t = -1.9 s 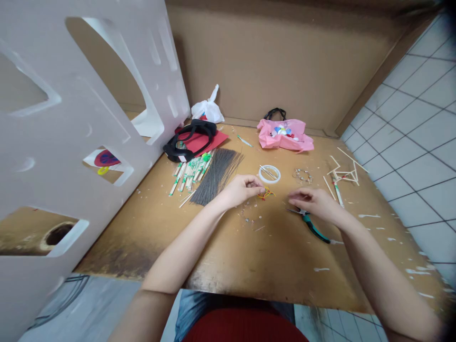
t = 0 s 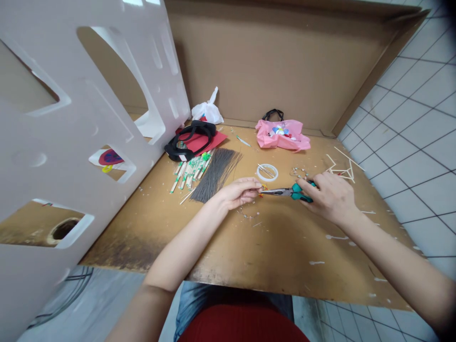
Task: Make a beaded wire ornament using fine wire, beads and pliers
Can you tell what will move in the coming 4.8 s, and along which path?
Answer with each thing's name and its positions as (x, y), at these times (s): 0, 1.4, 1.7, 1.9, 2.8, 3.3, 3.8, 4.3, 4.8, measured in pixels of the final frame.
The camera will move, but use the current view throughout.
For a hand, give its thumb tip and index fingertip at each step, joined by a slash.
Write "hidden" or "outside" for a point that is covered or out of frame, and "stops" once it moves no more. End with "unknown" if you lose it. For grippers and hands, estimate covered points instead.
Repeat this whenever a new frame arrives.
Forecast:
green-handled needle-nose pliers: (294, 192) hidden (300, 192) (293, 190) (281, 193) (281, 194) (285, 196) (294, 206) (309, 200)
left hand: (262, 186)/(258, 188) (260, 189)/(255, 193) (257, 189)/(252, 195) (254, 187)/(248, 192) (255, 189)/(248, 194) (256, 189)/(251, 195) (254, 187)/(250, 193) (251, 186)/(249, 191) (257, 194)/(257, 199)

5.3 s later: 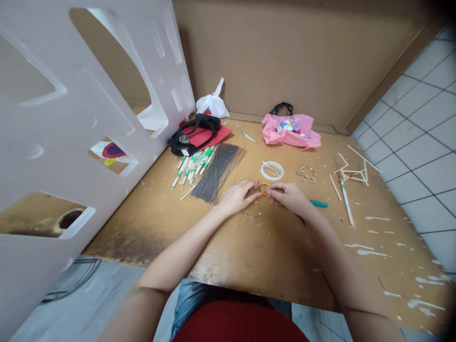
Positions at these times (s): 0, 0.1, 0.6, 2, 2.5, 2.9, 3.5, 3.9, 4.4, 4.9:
thin wire strand with pastel beads: (252, 217) (252, 217) (252, 217) (252, 217) (251, 200) (249, 194) (252, 185) (253, 185) (254, 185) (255, 188)
left hand: (259, 195)/(257, 192) (258, 198)/(255, 190) (254, 187)/(253, 191) (257, 193)/(261, 191) (246, 176)/(245, 180) (239, 172)/(238, 176) (248, 178)/(247, 182) (251, 180)/(249, 184) (251, 182)/(252, 182) (251, 183)/(252, 186)
right hand: (267, 191)/(265, 193) (271, 188)/(271, 191) (275, 187)/(274, 190) (268, 191)/(265, 195) (271, 186)/(269, 189) (260, 192)/(257, 191) (265, 185)/(261, 187) (271, 180)/(264, 181) (272, 183)/(265, 177) (271, 184)/(264, 179)

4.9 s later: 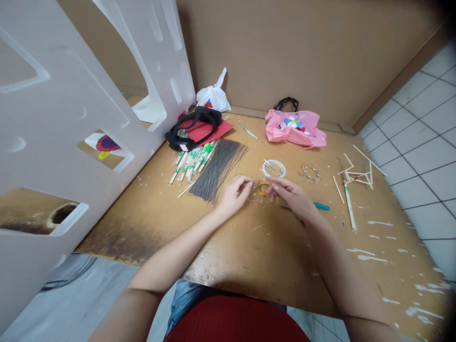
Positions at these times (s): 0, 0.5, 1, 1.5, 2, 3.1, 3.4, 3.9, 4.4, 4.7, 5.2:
thin wire strand with pastel beads: (256, 189) (255, 188) (256, 190) (255, 190) (257, 193) (261, 198) (262, 201) (262, 201) (265, 198) (266, 198) (262, 200)
left hand: (252, 184)/(253, 186) (252, 184)/(253, 186) (253, 183)/(254, 187) (252, 181)/(250, 182) (254, 180)/(251, 182) (255, 186)/(254, 188) (257, 191)/(257, 192) (254, 187)/(254, 188) stops
right hand: (274, 186)/(266, 180) (272, 185)/(272, 182) (275, 183)/(272, 178) (277, 182)/(276, 179) (275, 184)/(272, 179) (276, 185)/(276, 183) (272, 189)/(269, 187) (272, 189)/(271, 188) (272, 192)/(270, 197) (275, 192)/(268, 194) (276, 188)/(266, 187)

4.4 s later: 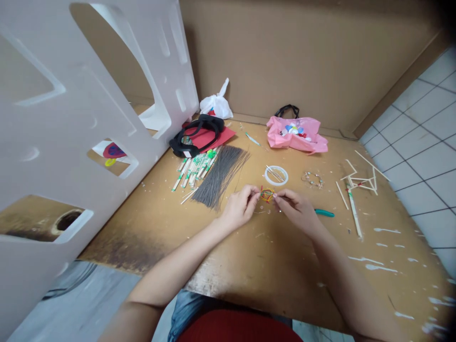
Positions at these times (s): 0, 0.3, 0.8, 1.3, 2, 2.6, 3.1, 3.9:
green-handled needle-nose pliers: (318, 212) (318, 212) (318, 212) (318, 212) (318, 212) (318, 212) (300, 219) (314, 221)
thin wire strand with pastel beads: (268, 206) (269, 206) (265, 208) (265, 210) (266, 211) (263, 213) (264, 214) (265, 223)
left hand: (258, 197)/(258, 197) (258, 197)/(258, 198) (256, 195)/(256, 196) (257, 197)/(257, 197) (261, 193)/(261, 196) (258, 187)/(258, 193) (255, 186)/(259, 193) (262, 194)/(264, 204)
right hand: (276, 201)/(274, 206) (278, 200)/(271, 202) (279, 197)/(269, 195) (277, 200)/(268, 198) (278, 198)/(267, 195) (273, 199)/(263, 195) (300, 226)/(299, 204) (322, 232)/(317, 217)

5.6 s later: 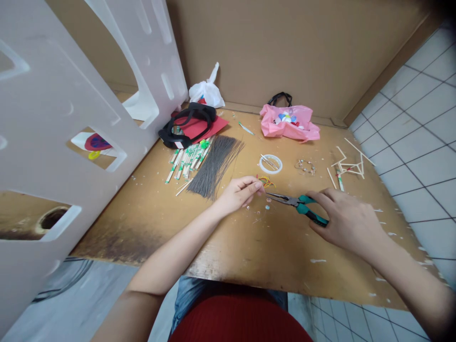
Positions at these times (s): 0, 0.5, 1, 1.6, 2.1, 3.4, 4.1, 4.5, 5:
green-handled needle-nose pliers: (299, 203) (299, 208) (300, 213) (314, 206) (296, 203) (287, 200) (288, 204) (285, 202) (307, 206)
right hand: (309, 214)/(308, 197) (313, 220)/(307, 206) (313, 226)/(307, 218) (318, 222)/(309, 206) (294, 227)/(281, 207) (287, 220)/(276, 200) (286, 225)/(274, 201) (284, 222)/(273, 202) (318, 223)/(308, 204)

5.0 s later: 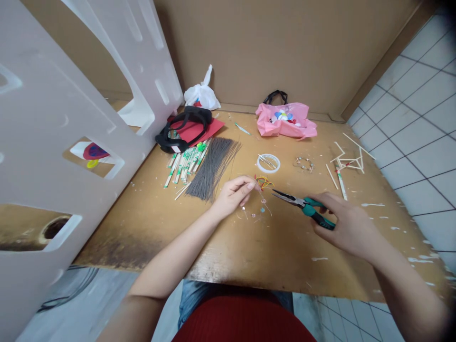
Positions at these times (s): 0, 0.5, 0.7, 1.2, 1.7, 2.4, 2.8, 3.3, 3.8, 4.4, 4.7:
green-handled needle-nose pliers: (305, 204) (307, 207) (297, 210) (297, 213) (295, 213) (295, 213) (299, 208) (301, 203) (280, 197) (296, 196) (288, 202)
thin wire strand with pastel beads: (259, 209) (260, 209) (260, 210) (260, 211) (261, 211) (262, 210) (262, 209) (256, 206) (257, 209) (269, 198) (265, 197)
left hand: (254, 185)/(257, 190) (256, 188)/(259, 193) (259, 190)/(261, 197) (258, 192)/(262, 197) (259, 191)/(262, 197) (258, 190)/(262, 195) (255, 185)/(258, 190) (247, 179)/(250, 186) (259, 186)/(264, 190) stops
right hand: (317, 221)/(306, 202) (319, 224)/(308, 205) (313, 226)/(304, 206) (313, 226)/(300, 210) (311, 228)/(300, 213) (308, 227)/(298, 212) (309, 224)/(300, 205) (303, 222)/(293, 209) (281, 216)/(271, 202) (294, 210)/(291, 190) (294, 218)/(290, 199)

